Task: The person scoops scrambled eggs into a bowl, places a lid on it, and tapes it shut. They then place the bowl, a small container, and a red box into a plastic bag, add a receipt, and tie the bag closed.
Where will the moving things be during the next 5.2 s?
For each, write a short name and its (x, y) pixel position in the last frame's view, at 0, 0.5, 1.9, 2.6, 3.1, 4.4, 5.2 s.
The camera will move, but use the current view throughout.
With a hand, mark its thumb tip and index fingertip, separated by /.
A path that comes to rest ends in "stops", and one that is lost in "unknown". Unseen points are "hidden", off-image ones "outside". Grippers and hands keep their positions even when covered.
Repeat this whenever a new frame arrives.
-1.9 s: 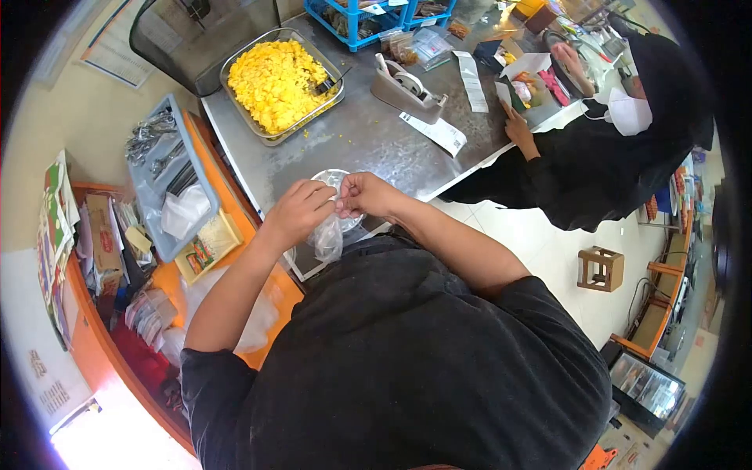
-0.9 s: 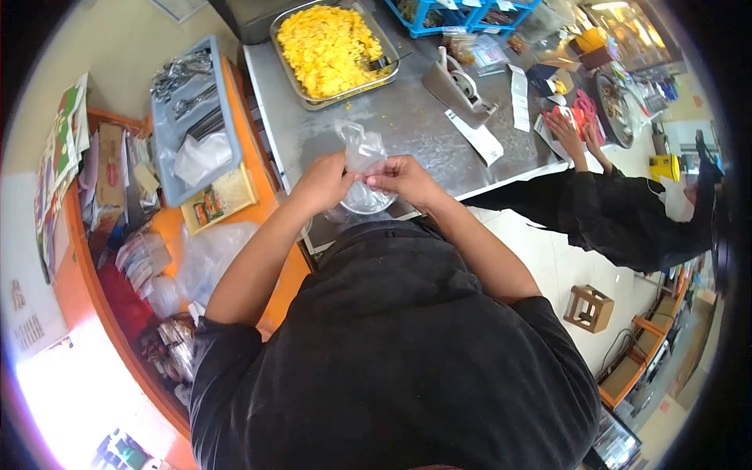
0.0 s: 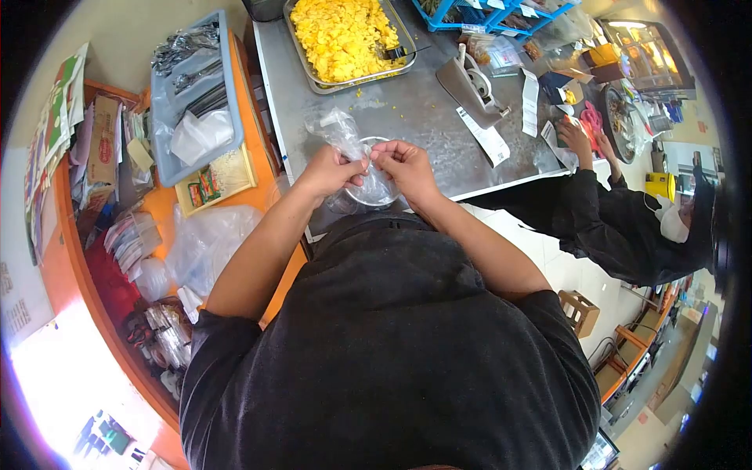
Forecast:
white printed receipt: (484, 136) (484, 136) (484, 136) (447, 155) (459, 174) (479, 162) (382, 178)
left hand: (367, 162)/(367, 162) (363, 157)/(367, 164) (387, 178)/(380, 171) (484, 143)/(480, 146) (484, 165)/(486, 159) (472, 146)/(478, 151) (347, 185)/(337, 176)
right hand: (374, 156)/(372, 154) (375, 171)/(373, 163) (419, 158)/(420, 161) (483, 176)/(475, 167) (490, 104)/(491, 108) (507, 178)/(505, 173) (407, 165)/(418, 165)

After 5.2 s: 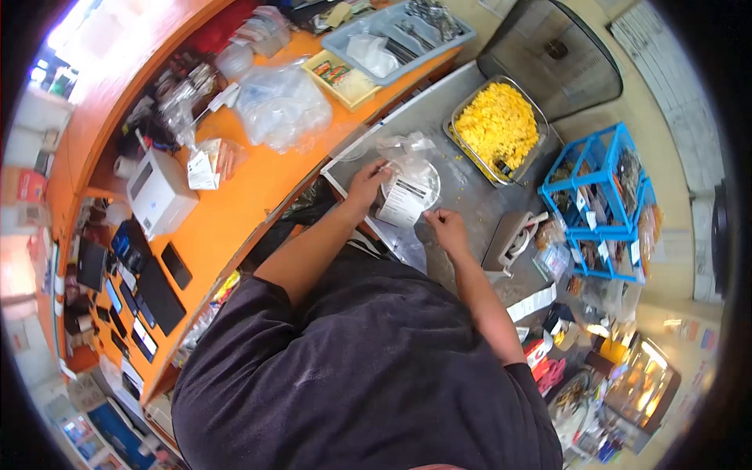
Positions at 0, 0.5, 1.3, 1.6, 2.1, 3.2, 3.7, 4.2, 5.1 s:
lidded bowl in clear plastic bag: (410, 183) (411, 189) (89, 94) (69, 124) stops
white printed receipt: (405, 202) (410, 203) (97, 96) (73, 126) (63, 132) (63, 132) (63, 132) hidden hidden
stack of clear plastic bags: (282, 107) (282, 107) (282, 107) (280, 105) (276, 103) (265, 99) (279, 121) (286, 115) (280, 102)
clear plastic bag: hidden hidden hidden hidden hidden hidden (380, 186) (425, 247) (479, 254)
left hand: (389, 169)/(391, 163) (387, 170)/(387, 160) (81, 109)/(88, 106) (61, 137)/(67, 134) (99, 165)/(96, 158) (271, 110)/(306, 104) (278, 110)/(324, 115) (264, 97)/(264, 95) (419, 178)/(430, 168)
right hand: (426, 214)/(430, 225) (435, 211)/(437, 203) (111, 59)/(110, 75) (80, 100)/(90, 105) (288, 124)/(284, 117) (347, 103)/(346, 115) (414, 211)/(426, 237) (469, 234)/(461, 237) (521, 291)/(511, 279)

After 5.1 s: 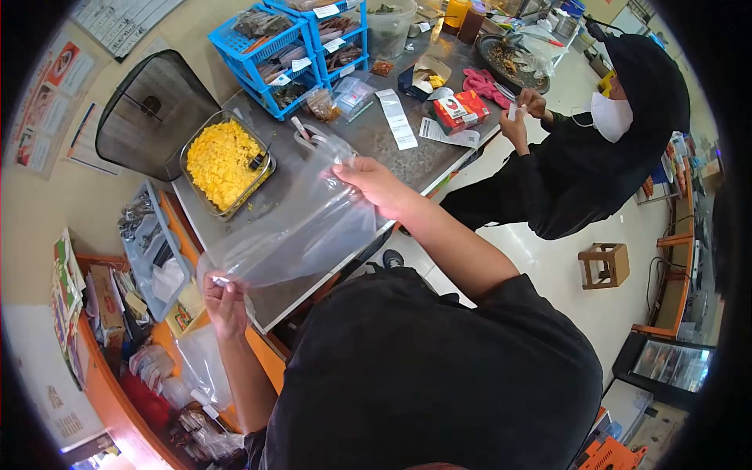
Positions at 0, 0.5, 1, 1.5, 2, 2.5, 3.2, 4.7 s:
clear plastic bag: (296, 223) (316, 239) (307, 224) (292, 242) (239, 301) (249, 301) (254, 295) (246, 288)
red food box: (461, 110) (461, 110) (461, 110) (461, 110) (461, 110) (461, 110) (461, 110) (265, 276)
left hand: (231, 285)/(225, 273) (307, 249)/(305, 260) (238, 266)/(231, 277) (247, 250)/(243, 245) (228, 297)/(232, 296) (219, 326)/(212, 310) (235, 324)/(216, 309) (219, 308)/(218, 300)
right hand: (335, 170)/(327, 180) (306, 270)/(313, 258) (367, 195)/(369, 189) (301, 221)/(291, 211) (265, 310)/(243, 298) (290, 329)/(267, 302) (275, 304)/(263, 300) (272, 279)/(243, 271)

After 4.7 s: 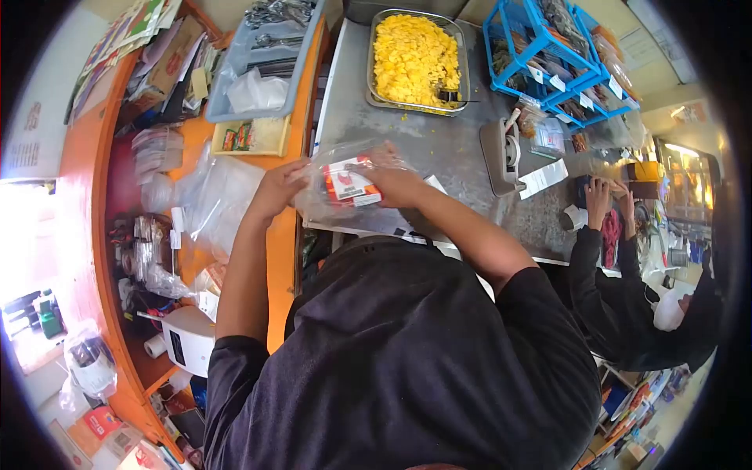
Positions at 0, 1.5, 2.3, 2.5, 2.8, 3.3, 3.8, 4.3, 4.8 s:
clear plastic bag: (347, 186) (360, 193) (325, 197) (306, 207) (301, 204) (291, 204) (313, 187) (359, 193) (372, 194)
red food box: (356, 182) (356, 190) (370, 175) stops
white paper napkin: hidden hidden (243, 93) (234, 95) (241, 93) (230, 86) (364, 204) (349, 184) (363, 178)
left hand: (307, 180)/(309, 170) (298, 234)/(301, 224) (308, 256)/(312, 241) (297, 264)/(299, 249) (289, 266)/(290, 250) (287, 261)/(288, 247) (288, 233)/(289, 226) (310, 229)/(318, 219) (321, 234)/(337, 222)
right hand: (372, 200)/(355, 167) (401, 163)/(375, 146) (247, 112)/(247, 97) (235, 118)/(235, 111) (243, 107)/(243, 101) (214, 94)/(215, 84) (374, 207)/(364, 192) (370, 191)/(369, 190) (382, 175)/(380, 171)

